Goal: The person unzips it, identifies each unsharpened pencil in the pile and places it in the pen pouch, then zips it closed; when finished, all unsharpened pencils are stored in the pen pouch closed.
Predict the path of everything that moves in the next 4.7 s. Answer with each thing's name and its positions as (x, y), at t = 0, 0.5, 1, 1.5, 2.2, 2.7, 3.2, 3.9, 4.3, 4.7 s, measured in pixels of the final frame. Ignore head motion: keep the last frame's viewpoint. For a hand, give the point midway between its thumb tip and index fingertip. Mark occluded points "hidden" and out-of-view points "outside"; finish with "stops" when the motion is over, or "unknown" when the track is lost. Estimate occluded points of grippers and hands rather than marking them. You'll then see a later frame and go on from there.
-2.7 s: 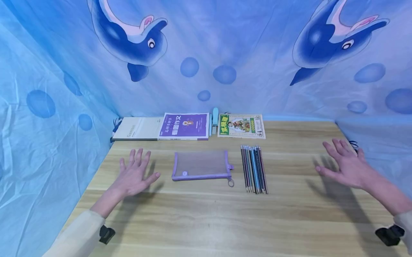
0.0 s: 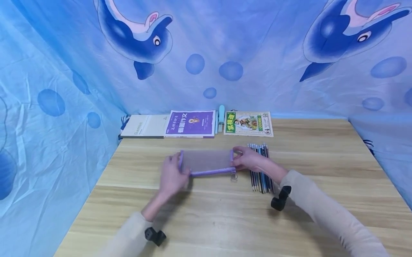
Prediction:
left hand: (184, 163) (227, 177) (223, 177) (226, 181) (225, 177) (210, 178) (172, 180) (184, 177) (204, 175) (204, 175)

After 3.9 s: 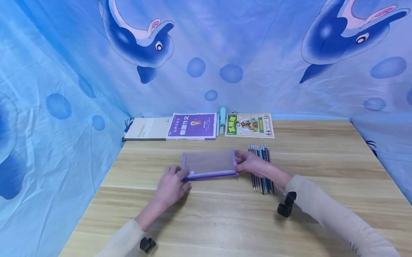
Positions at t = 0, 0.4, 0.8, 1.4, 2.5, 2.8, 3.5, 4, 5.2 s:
purple mesh zipper pouch: (209, 165) (210, 164) (210, 165) (206, 167) (209, 175) (208, 175) (209, 175) (207, 174) (204, 171)
yellow striped pencil: hidden hidden hidden hidden (258, 179) (258, 180) (254, 170) (250, 162) (212, 160)
left hand: (185, 178) (205, 176) (205, 176) (205, 172) (208, 168) (208, 168) (207, 168) (205, 165) (203, 158)
right hand: (232, 162) (232, 162) (233, 161) (255, 160) (253, 165) (252, 163) (250, 165) (247, 157) (211, 158)

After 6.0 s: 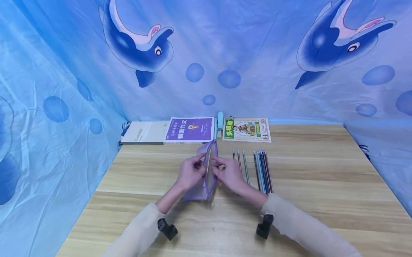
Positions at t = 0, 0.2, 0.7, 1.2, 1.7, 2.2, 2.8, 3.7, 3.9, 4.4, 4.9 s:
dark striped pencil: (257, 174) (257, 174) (257, 175) (255, 175) (254, 176) (252, 175) (227, 158) (210, 161) (208, 164) hidden hidden
right hand: (209, 163) (223, 156) (251, 163) (250, 166) (249, 165) (245, 162) (228, 145) (209, 155) (209, 157) (238, 156) (258, 166)

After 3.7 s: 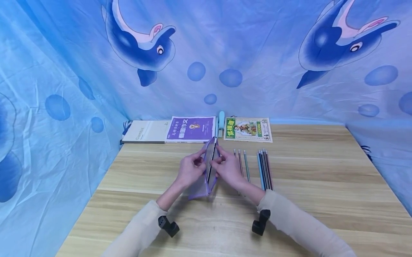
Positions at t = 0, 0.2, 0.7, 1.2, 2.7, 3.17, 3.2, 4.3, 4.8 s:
dark striped pencil: (264, 173) (264, 173) (264, 173) (264, 173) (258, 175) (257, 174) (256, 174) (219, 158) (213, 160)
right hand: (211, 154) (210, 156) (239, 156) (260, 166) (253, 166) (250, 163) (250, 162) (220, 146) (213, 152)

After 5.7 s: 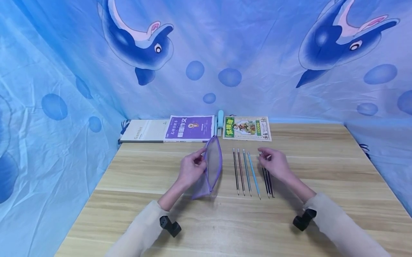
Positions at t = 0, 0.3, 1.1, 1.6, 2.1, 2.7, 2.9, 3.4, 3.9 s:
dark striped pencil: (269, 179) (269, 179) (266, 174) (264, 174) (261, 174) (239, 161) (229, 157) (216, 162) hidden
right hand: (257, 155) (266, 161) (261, 163) (260, 164) (257, 161) (238, 146) (230, 141) (216, 148) (214, 153)

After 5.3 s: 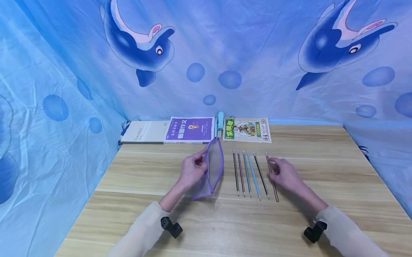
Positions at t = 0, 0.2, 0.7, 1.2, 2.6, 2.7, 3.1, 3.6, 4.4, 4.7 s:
red striped pencil: (272, 177) (273, 177) (272, 178) (271, 178) (226, 160) (222, 162) (218, 167) (216, 169) (208, 177) (208, 179)
right hand: (267, 168) (266, 168) (267, 170) (266, 169) (223, 145) (221, 146) (216, 154) (215, 160) (228, 150) (223, 150)

